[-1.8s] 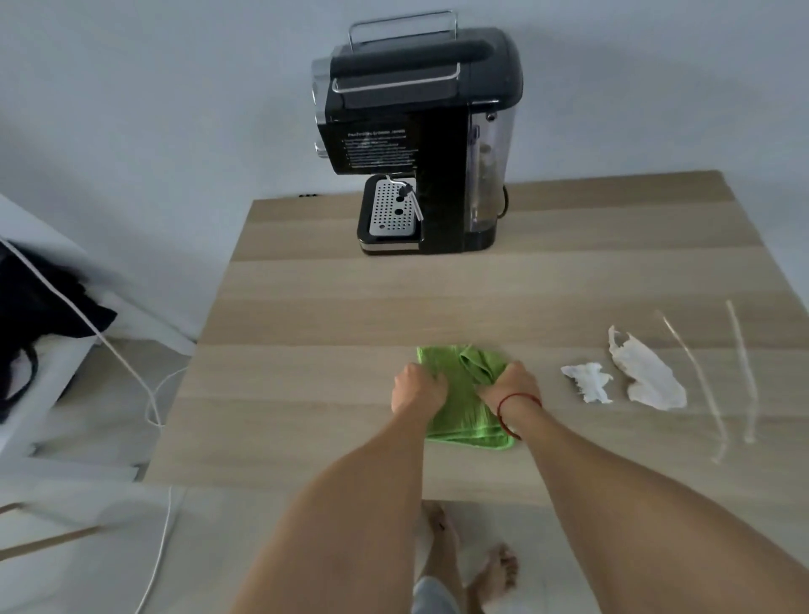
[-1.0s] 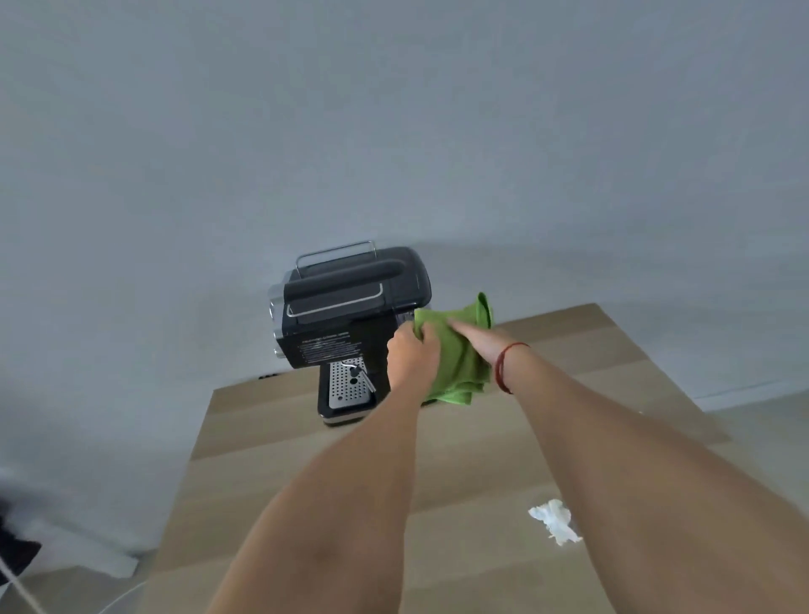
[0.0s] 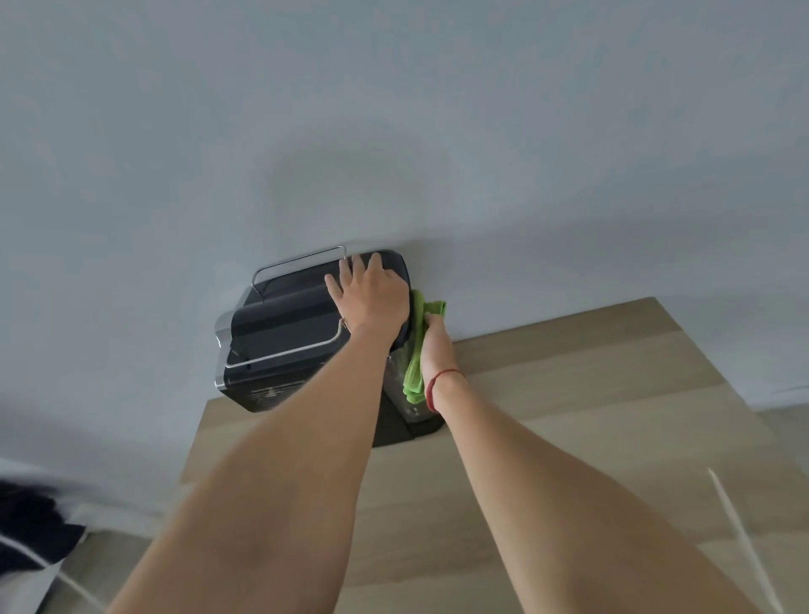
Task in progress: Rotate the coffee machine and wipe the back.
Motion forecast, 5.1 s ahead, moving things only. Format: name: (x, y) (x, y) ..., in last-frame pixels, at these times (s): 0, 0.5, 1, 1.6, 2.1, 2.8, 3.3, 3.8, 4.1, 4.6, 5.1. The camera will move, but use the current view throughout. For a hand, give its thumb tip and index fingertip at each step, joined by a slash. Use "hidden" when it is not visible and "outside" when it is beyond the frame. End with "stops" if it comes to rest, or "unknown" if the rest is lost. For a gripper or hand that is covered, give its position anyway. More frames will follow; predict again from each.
green cloth: (417, 348) (418, 352) (429, 378) (427, 353) (419, 339) (423, 346) (416, 274) (426, 363) (419, 327) (412, 269) (433, 355)
left hand: (380, 269)/(372, 251) (379, 269)/(371, 251) (378, 271)/(372, 255) (381, 272)/(372, 255) (383, 270)/(372, 251) (383, 269)/(375, 260) (396, 261)/(386, 250) (393, 264)/(385, 258) (392, 266)/(383, 257) (387, 263)/(383, 250) (386, 265)/(388, 265)
right hand: (420, 315)/(394, 326) (418, 318)/(404, 328) (429, 346)/(420, 358) (438, 318)/(409, 333) (417, 315)/(414, 315) (432, 309)/(404, 331) (409, 265)/(394, 280) (428, 327)/(401, 335) (427, 293)/(396, 306) (406, 270)/(391, 279) (428, 320)/(404, 342)

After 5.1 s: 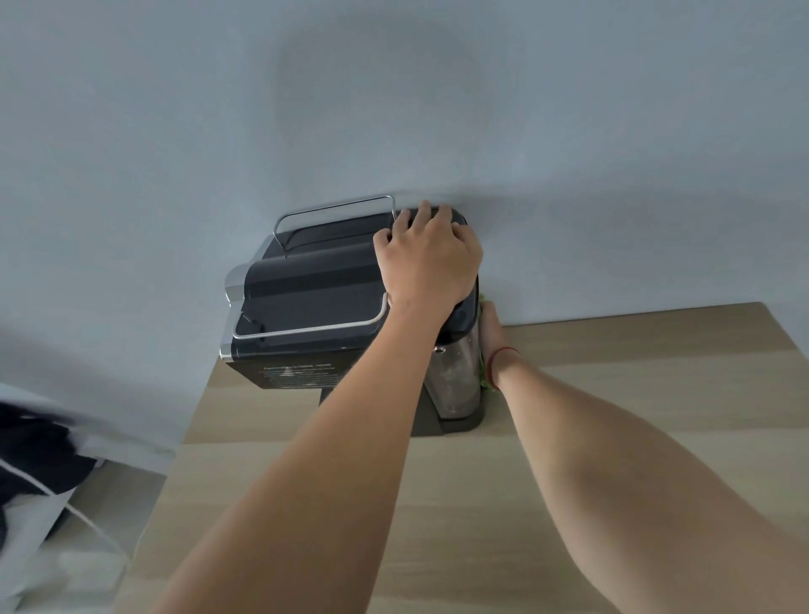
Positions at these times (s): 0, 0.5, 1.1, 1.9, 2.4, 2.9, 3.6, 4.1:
green cloth: (482, 342) (475, 361) (481, 298) (478, 324) (486, 339) (483, 323) (479, 345) (482, 259)
right hand: (481, 299)/(447, 321) (483, 309)/(446, 323) (479, 259)/(444, 270) (483, 293)/(452, 295) (496, 335)/(463, 341) (503, 333)/(469, 316) (483, 304)/(454, 324) (478, 261)/(456, 272)

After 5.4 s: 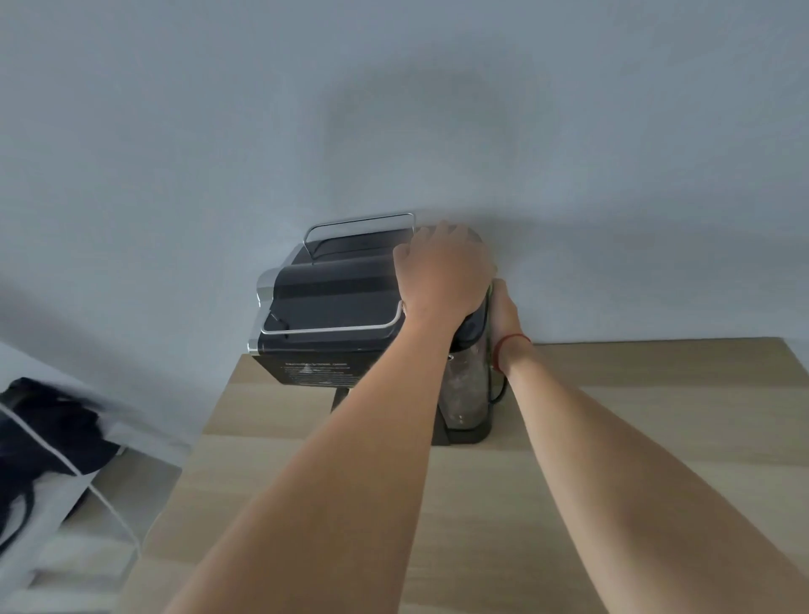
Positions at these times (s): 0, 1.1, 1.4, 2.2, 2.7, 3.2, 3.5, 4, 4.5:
green cloth: hidden (494, 275) (495, 268) (491, 304) (505, 339) (502, 295) (497, 281) (537, 242) (424, 382)
left hand: (465, 242)/(463, 236) (466, 243)/(463, 233) (465, 241)/(463, 233) (462, 242)/(461, 244) (463, 244)/(462, 248) (463, 243)/(459, 235) (467, 242)/(462, 227) (465, 225)/(467, 256) (378, 351)/(388, 381)
right hand: (488, 277)/(464, 287) (507, 249)/(469, 255) (488, 267)/(470, 283) (495, 307)/(468, 318) (483, 312)/(471, 343) (482, 290)/(469, 306) (489, 268)/(469, 278) (623, 190)/(537, 196) (408, 374)/(416, 369)

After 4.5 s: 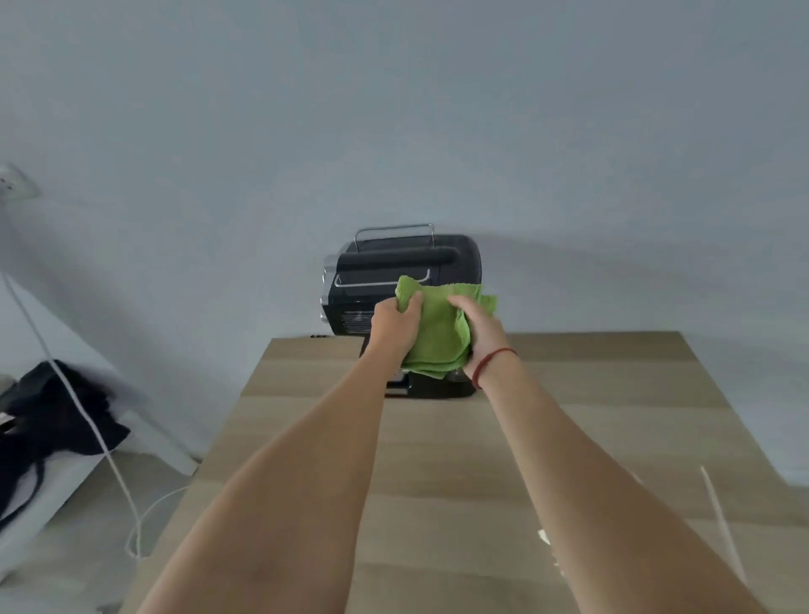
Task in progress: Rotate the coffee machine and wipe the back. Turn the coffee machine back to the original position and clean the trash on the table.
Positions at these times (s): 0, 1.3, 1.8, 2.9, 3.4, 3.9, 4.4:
green cloth: (439, 329) (433, 533) stops
black coffee machine: (402, 297) (402, 322) (404, 311) (408, 339) (407, 336) (422, 333) (426, 333)
left hand: (419, 292)/(422, 315) (359, 297)/(346, 282) (359, 279)/(354, 269) (358, 280)/(343, 268) (351, 284)/(336, 280) (371, 290)/(366, 303) (362, 297)/(368, 312)
right hand: (441, 296)/(440, 306) (434, 309)/(461, 307) (405, 280)/(462, 295) (460, 292)/(467, 280) (449, 279)/(470, 282) (477, 280)/(465, 280) (486, 277)/(478, 288)

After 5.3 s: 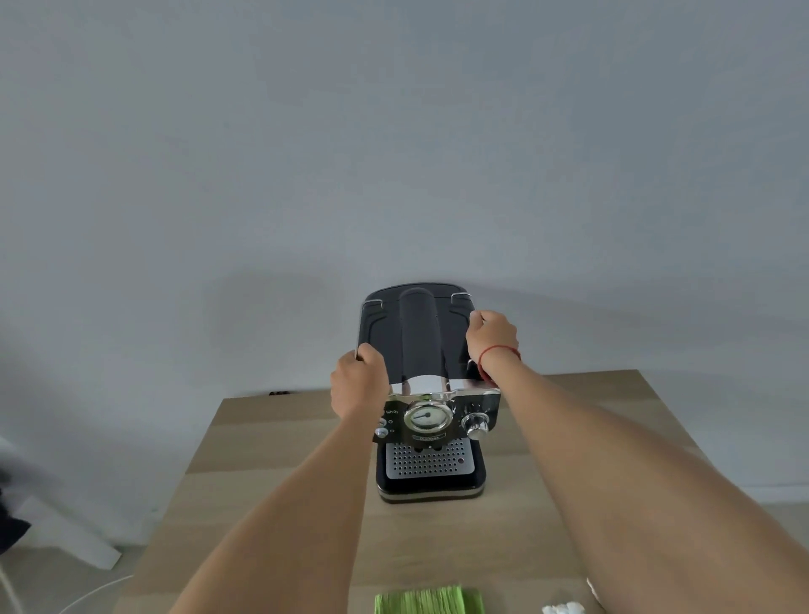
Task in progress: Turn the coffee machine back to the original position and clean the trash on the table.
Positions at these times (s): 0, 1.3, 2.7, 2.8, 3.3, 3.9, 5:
small crumpled white tissue: (564, 609) (529, 595) outside outside hidden hidden hidden
large white tissue: (592, 590) (581, 585) outside outside outside stops
clear plastic straw wrapper: hidden outside outside outside outside outside (607, 581)
clear plastic straw wrapper: hidden outside outside outside outside outside (655, 579)
left hand: (360, 356)/(375, 375) outside outside outside outside (442, 610)/(413, 578) outside/(577, 609)
right hand: (481, 314)/(476, 335) outside outside outside outside (490, 588)/(490, 567) (652, 596)/(649, 598)

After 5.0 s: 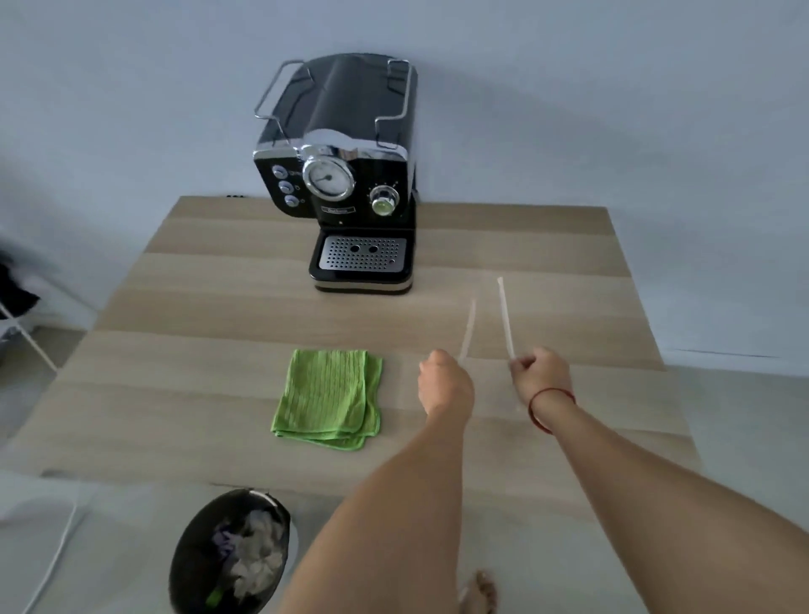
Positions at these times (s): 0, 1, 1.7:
clear plastic straw wrapper: (468, 335) outside (183, 577)
clear plastic straw wrapper: (508, 335) (71, 572) (210, 549)
left hand: (448, 368)/(450, 366) (74, 608)/(75, 611) (194, 577)/(197, 582)
right hand: (514, 360)/(514, 364) (123, 565)/(122, 573) (227, 556)/(242, 547)

